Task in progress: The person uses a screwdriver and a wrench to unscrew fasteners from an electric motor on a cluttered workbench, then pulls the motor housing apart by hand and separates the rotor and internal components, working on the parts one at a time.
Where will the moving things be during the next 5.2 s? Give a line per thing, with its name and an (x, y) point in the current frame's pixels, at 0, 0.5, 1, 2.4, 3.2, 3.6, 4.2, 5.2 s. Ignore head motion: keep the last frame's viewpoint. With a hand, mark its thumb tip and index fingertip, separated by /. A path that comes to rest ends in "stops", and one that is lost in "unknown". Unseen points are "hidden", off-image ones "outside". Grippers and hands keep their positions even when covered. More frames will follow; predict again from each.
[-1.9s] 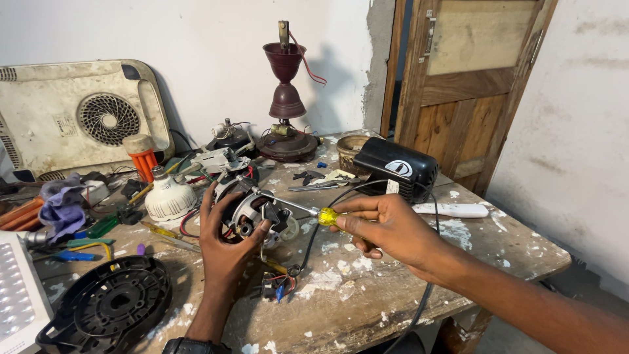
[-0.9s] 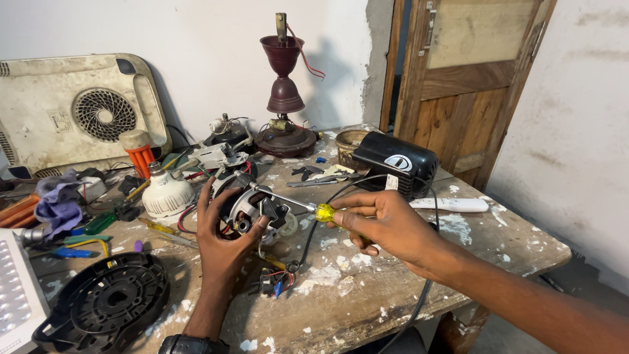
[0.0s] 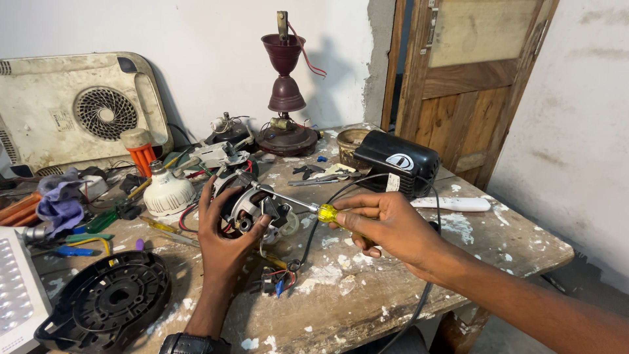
yellow-handled screwdriver: (319, 210) (319, 213) (314, 206) (258, 220) (203, 203) (210, 214) (231, 213) (244, 220)
electric motor with wires: (250, 204) (250, 207) (247, 210) (205, 223) (168, 221) (174, 229) (179, 222) (182, 224)
left hand: (267, 221)/(242, 190) (268, 223)/(243, 193) (263, 227)/(243, 195) (211, 230)/(188, 201) (173, 234)/(151, 205) (186, 242)/(158, 208) (193, 234)/(163, 200) (191, 236)/(164, 205)
right hand: (341, 218)/(330, 213) (338, 221)/(328, 214) (332, 226)/(321, 204) (293, 256)/(288, 211) (234, 213)/(245, 180) (271, 232)/(234, 207) (264, 245)/(263, 203) (295, 237)/(282, 204)

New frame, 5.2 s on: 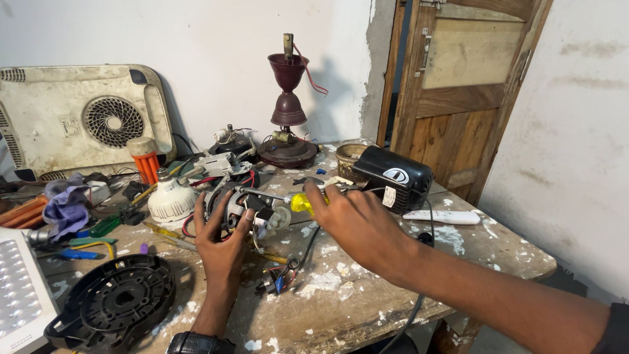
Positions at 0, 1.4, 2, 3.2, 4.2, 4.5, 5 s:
yellow-handled screwdriver: (292, 201) (298, 200) (297, 198) (298, 197) (288, 210) stops
electric motor with wires: (243, 206) (251, 209) (249, 207) (244, 211) (241, 214) (238, 215) (233, 218)
left hand: (250, 214)/(230, 193) (263, 219)/(244, 195) (259, 217)/(241, 195) (257, 222)/(237, 198) (252, 225)/(234, 202) (248, 224)/(230, 202) (245, 227)/(226, 206)
right hand: (326, 213)/(317, 191) (321, 205)/(317, 195) (322, 200)/(328, 192) (321, 200)/(313, 188) (313, 221)/(297, 204) (298, 231)/(313, 212) (298, 226)/(319, 194)

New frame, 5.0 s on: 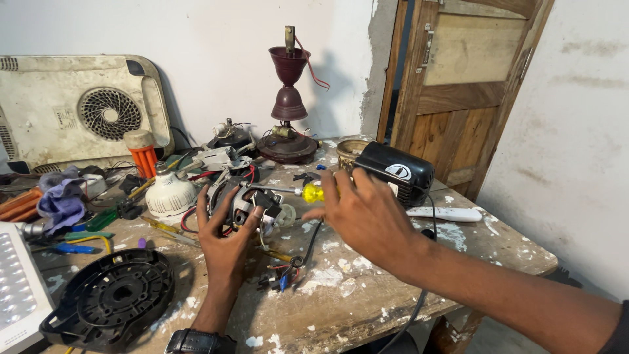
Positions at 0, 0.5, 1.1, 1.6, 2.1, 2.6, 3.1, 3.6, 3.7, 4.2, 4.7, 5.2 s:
yellow-handled screwdriver: (304, 192) (286, 191) (292, 182) (291, 192) (282, 196) (278, 196) (268, 199) (272, 191) (276, 188) (293, 190) (346, 175) (268, 167)
electric motor with wires: (247, 202) (237, 199) (243, 201) (240, 206) (238, 207) (234, 210) (226, 211) (226, 205) (226, 205) (236, 204) (248, 205) (254, 208)
left hand: (260, 212)/(240, 189) (250, 208)/(230, 186) (254, 214)/(234, 190) (251, 215)/(231, 193) (246, 214)/(226, 195) (243, 218)/(223, 199) (236, 217)/(218, 199) (238, 217)/(216, 193) (239, 215)/(217, 191) (251, 219)/(229, 190) (268, 220)/(245, 192) (276, 225)/(254, 196)
right hand: (317, 210)/(339, 177) (310, 199)/(302, 197) (307, 189)/(310, 157) (328, 206)/(307, 186) (303, 210)/(295, 190) (303, 210)/(299, 191) (300, 211)/(310, 208) (299, 205)/(305, 191) (296, 196)/(301, 179) (334, 206)/(307, 176) (333, 163)/(333, 169) (262, 193)/(281, 186)

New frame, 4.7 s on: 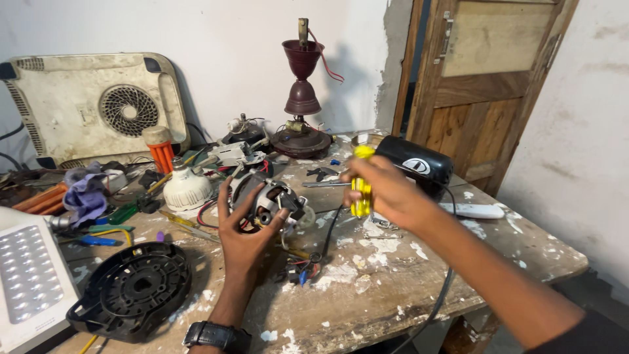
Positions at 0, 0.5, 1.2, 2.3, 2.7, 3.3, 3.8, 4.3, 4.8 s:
yellow-handled screwdriver: (362, 172) (285, 164) (299, 177) (299, 175) (303, 180) (304, 176) (301, 175) (293, 182) (291, 194)
electric motor with wires: (266, 201) (271, 204) (281, 206) (281, 207) (285, 208) (280, 204) (273, 207) (263, 212) (254, 222)
left hand: (285, 216)/(263, 188) (293, 221)/(271, 193) (301, 223)/(281, 195) (302, 222)/(283, 195) (304, 223)/(285, 195) (301, 222)/(281, 194) (294, 224)/(275, 196) (284, 231)/(264, 202) (276, 244)/(255, 213)
right hand: (349, 160)/(349, 166) (279, 189)/(297, 183) (289, 195)/(302, 200) (289, 193)/(296, 195) (290, 194)/(301, 199) (285, 196)/(298, 193) (282, 196)/(289, 193) (274, 201)/(283, 198) (269, 204)/(274, 210)

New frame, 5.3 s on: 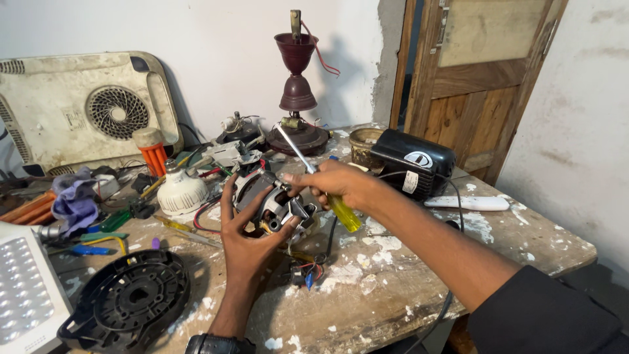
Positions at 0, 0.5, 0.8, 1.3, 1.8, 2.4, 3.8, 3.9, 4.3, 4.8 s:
yellow-handled screwdriver: (316, 175) (319, 177) (315, 173) (316, 168) (318, 159) (301, 175) (310, 170) stops
electric motor with wires: (271, 201) (271, 206) (270, 205) (267, 203) (262, 204) (259, 205) (261, 204) (262, 204) (267, 202) (270, 197)
left hand: (296, 223)/(272, 190) (297, 227)/(271, 192) (295, 226)/(270, 193) (291, 224)/(268, 193) (286, 222)/(261, 193) (282, 224)/(258, 193) (283, 221)/(260, 193) (284, 221)/(260, 193) (289, 219)/(266, 191) (291, 216)/(269, 188)
right hand: (285, 184)/(297, 193) (282, 191)/(299, 194) (284, 188)/(292, 189) (283, 170)/(293, 186) (288, 161)/(294, 177) (277, 178)/(284, 195) (283, 163)/(282, 170) (283, 165)/(282, 166) (284, 168)/(286, 175) (284, 167)/(285, 171)

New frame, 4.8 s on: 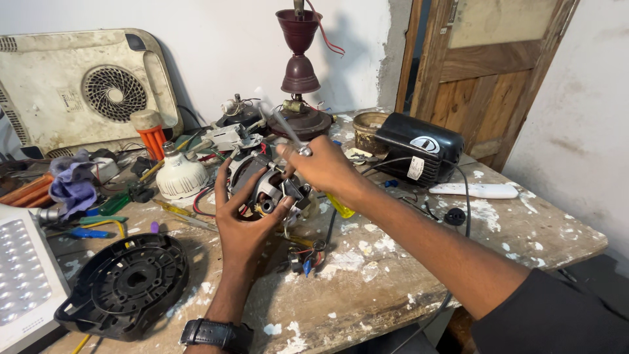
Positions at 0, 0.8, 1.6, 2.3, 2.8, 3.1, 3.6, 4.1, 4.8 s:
yellow-handled screwdriver: (308, 154) (315, 151) (309, 148) (305, 148) (304, 148) (302, 152) (304, 152) (306, 159) (320, 167)
long thin metal bolt: hidden hidden hidden hidden hidden hidden hidden (272, 167) (284, 172)
right hand: (281, 150)/(283, 155) (295, 150)/(297, 165) (285, 147)/(288, 153) (283, 147)/(292, 162) (282, 146)/(288, 155) (280, 147)/(290, 159) (284, 149)/(288, 168) (276, 169)/(283, 173) (290, 178)/(303, 181)

